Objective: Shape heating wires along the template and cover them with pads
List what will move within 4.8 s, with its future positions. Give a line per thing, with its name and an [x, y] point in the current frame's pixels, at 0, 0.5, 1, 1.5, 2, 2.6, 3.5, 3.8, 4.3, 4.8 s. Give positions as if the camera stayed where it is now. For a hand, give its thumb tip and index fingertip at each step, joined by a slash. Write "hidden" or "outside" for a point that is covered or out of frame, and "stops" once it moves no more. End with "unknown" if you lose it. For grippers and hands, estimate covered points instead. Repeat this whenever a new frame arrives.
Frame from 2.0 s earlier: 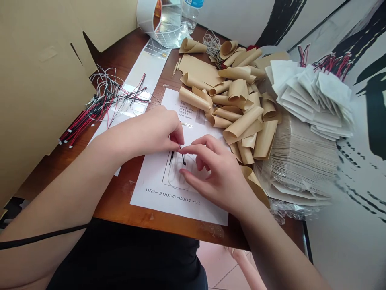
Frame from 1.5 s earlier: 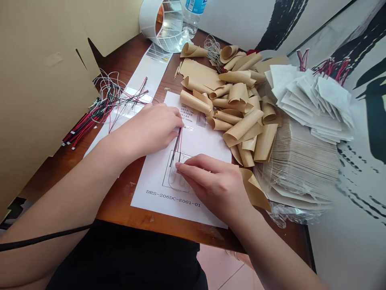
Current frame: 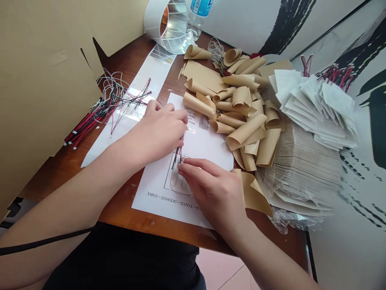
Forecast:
left hand: [180, 137]/[180, 139] [178, 138]/[178, 140] [178, 134]/[179, 138] [178, 132]/[179, 141] [179, 132]/[178, 142] [184, 139]/[182, 137] [182, 151]/[180, 139] [182, 150]/[180, 141] [181, 149]/[179, 141] [181, 145]/[179, 140]
right hand: [188, 169]/[177, 170] [187, 166]/[178, 165] [187, 167]/[183, 166] [184, 170]/[179, 176] [185, 171]/[181, 180] stops

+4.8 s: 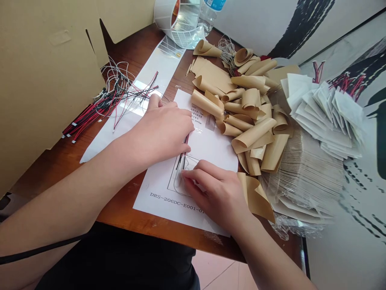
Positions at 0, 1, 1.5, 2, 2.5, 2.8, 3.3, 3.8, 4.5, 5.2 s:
left hand: [186, 144]/[185, 139] [188, 133]/[187, 136] [188, 145]/[189, 134] [190, 152]/[185, 136] [186, 165]/[191, 134] [185, 170]/[192, 135] [185, 172]/[191, 138] stops
right hand: [190, 173]/[186, 181] [191, 177]/[186, 183] [192, 180]/[185, 183] [192, 179]/[187, 181] [205, 174]/[188, 172] [196, 155]/[187, 155] [214, 152]/[211, 155] [215, 149]/[209, 150] [194, 160]/[187, 161] [195, 162]/[195, 166]

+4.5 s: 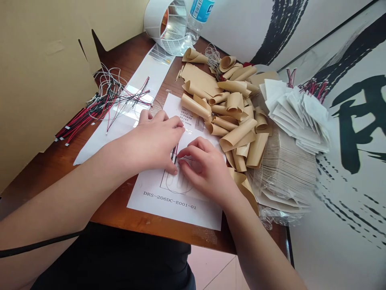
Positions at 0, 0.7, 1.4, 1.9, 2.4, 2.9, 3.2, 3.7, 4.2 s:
right hand: [184, 159]/[178, 161] [186, 161]/[185, 165] [189, 157]/[180, 161] [190, 160]/[181, 160] [190, 160]/[182, 162] [188, 161]/[180, 159] [187, 160]/[180, 160] [184, 159]/[182, 161] [187, 158]/[186, 162]

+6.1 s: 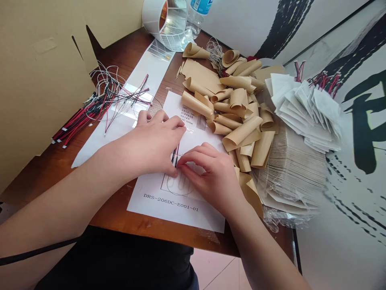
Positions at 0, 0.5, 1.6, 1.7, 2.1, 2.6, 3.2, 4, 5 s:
left hand: [177, 171]/[182, 137] [178, 171]/[183, 137] [176, 170]/[182, 137] [179, 166]/[182, 137] [179, 158]/[183, 135] [176, 158]/[184, 132] [173, 159]/[183, 132] [180, 168]/[183, 134] [183, 157]/[183, 131]
right hand: [183, 163]/[180, 170] [184, 165]/[180, 171] [183, 161]/[183, 162] [184, 161]/[184, 163] [187, 157]/[183, 163] [191, 163]/[181, 167] [192, 165]/[181, 168] [193, 165]/[182, 168] [197, 164]/[185, 169]

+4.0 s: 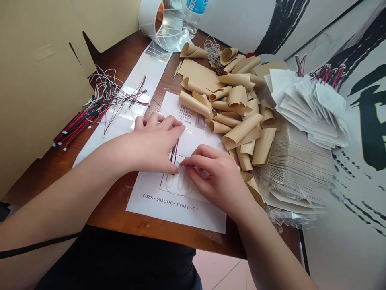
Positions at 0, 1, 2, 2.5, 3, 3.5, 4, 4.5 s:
white heating wire with red and black leads: [175, 163] [174, 168] [173, 168] [173, 169] stops
left hand: [178, 168]/[181, 134] [181, 157]/[181, 130] [182, 157]/[182, 132] [181, 157]/[180, 131] [182, 155]/[181, 132] [185, 156]/[180, 131] stops
right hand: [191, 164]/[180, 168] [195, 164]/[183, 168] [192, 167]/[182, 171] [197, 167]/[184, 171] [196, 167]/[186, 171] [197, 166]/[189, 171] [196, 166]/[187, 171] [198, 166]/[190, 171]

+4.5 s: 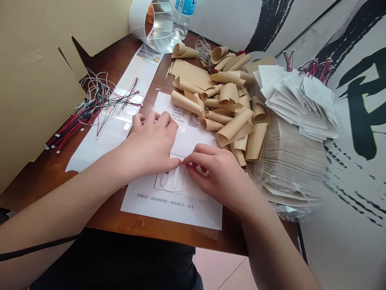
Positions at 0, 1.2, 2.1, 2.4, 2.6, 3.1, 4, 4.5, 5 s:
white heating wire with red and black leads: [167, 171] [167, 171] [168, 171] [167, 171] [167, 171] [167, 172] [168, 167] [169, 161] [169, 167]
left hand: [179, 155]/[174, 131] [178, 158]/[173, 134] [177, 160]/[174, 134] [177, 158]/[173, 134] [178, 155]/[173, 133] [179, 159]/[171, 136] [176, 126]/[177, 126] [171, 217]/[176, 205] [178, 198]/[174, 208]
right hand: [192, 165]/[184, 170] [184, 190]/[175, 193] [183, 196]/[174, 195] [182, 194]/[176, 198] [183, 194]/[177, 198] [190, 198]/[177, 194] [184, 157]/[182, 160] [188, 170]/[193, 174] [183, 174]/[189, 181]

